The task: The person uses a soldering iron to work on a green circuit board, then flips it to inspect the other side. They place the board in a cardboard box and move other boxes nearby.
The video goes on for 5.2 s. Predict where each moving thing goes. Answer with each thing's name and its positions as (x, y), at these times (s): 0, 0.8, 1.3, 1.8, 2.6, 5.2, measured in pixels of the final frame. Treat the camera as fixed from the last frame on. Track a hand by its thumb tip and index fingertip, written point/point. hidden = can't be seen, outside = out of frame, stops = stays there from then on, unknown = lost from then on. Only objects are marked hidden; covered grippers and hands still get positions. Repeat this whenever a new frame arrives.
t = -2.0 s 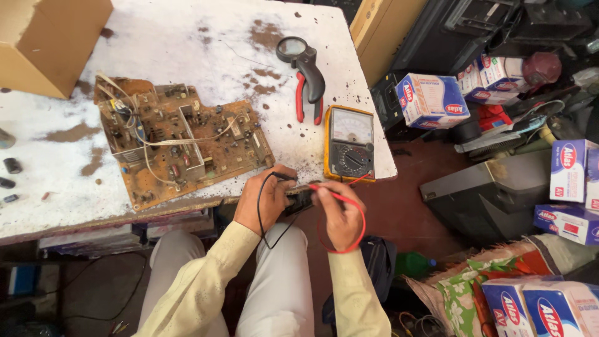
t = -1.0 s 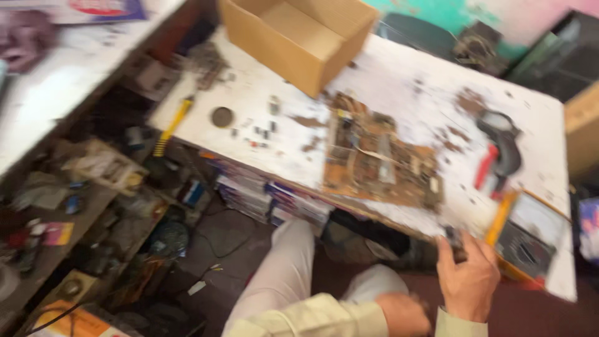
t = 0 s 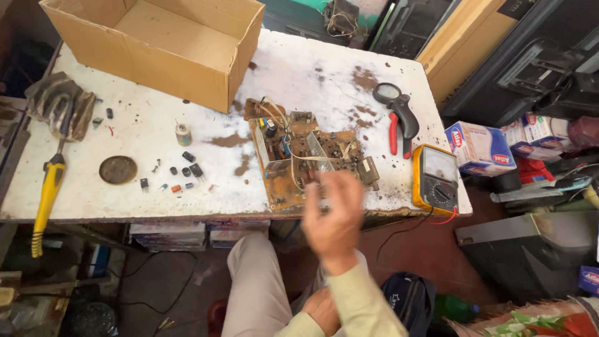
brown circuit board: (309, 159) (308, 158) (371, 150) (433, 101) (316, 116) (313, 105)
open brown cardboard box: (159, 45) (159, 45) (239, 52) (311, 97) stops
left hand: (348, 304)/(360, 292) (219, 90)/(213, 60) (241, 113)/(251, 108) (307, 165)/(323, 93) (286, 92)/(272, 78) unknown
right hand: (311, 186)/(321, 172) (330, 171)/(322, 142) (418, 160)/(400, 126) (530, 97)/(491, 63) (330, 98)/(317, 90) (409, 324)/(409, 318)

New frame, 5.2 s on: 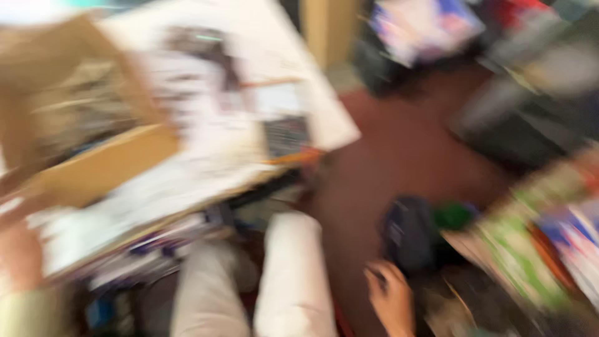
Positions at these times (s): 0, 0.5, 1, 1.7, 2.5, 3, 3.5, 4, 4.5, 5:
purple and white Atlas box lid: hidden outside outside outside (75, 84) (102, 106) (123, 137) (71, 117) (430, 121) (484, 87)

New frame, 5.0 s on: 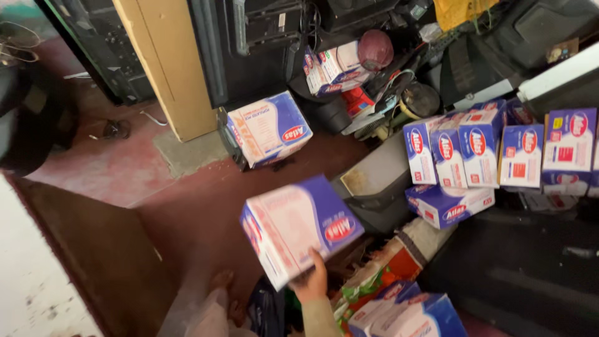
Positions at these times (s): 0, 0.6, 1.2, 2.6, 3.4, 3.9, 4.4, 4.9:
purple and white Atlas box lid: (301, 227) (285, 143) (269, 99) hidden hidden hidden hidden hidden
left hand: (206, 284)/(208, 263) (255, 176)/(259, 169) (259, 165)/(262, 160) (398, 172)/(395, 164) (374, 164)/(370, 151) unknown
right hand: (312, 248)/(300, 243) (314, 145)/(290, 146) (285, 104)/(273, 111) (434, 208)/(434, 211) outside outside (572, 170)/outside outside

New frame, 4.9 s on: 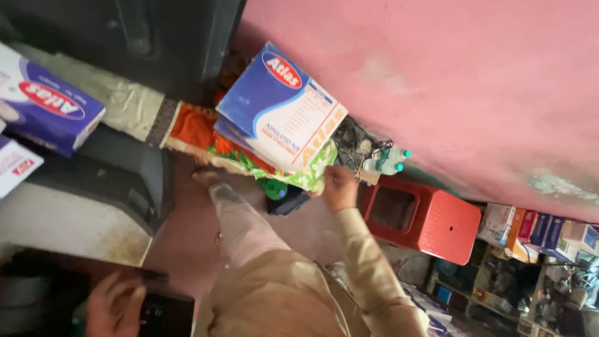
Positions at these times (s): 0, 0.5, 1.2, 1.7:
blue and white Atlas box lid: (281, 108) (281, 108) (282, 119) (250, 167)
left hand: (141, 270)/(117, 257) (281, 199)/(263, 182) (261, 133)/(261, 133) (228, 207)/(232, 189)
right hand: (325, 165)/(326, 163) (312, 79)/(317, 75) (303, 95)/(307, 105) (315, 190)/(308, 137)

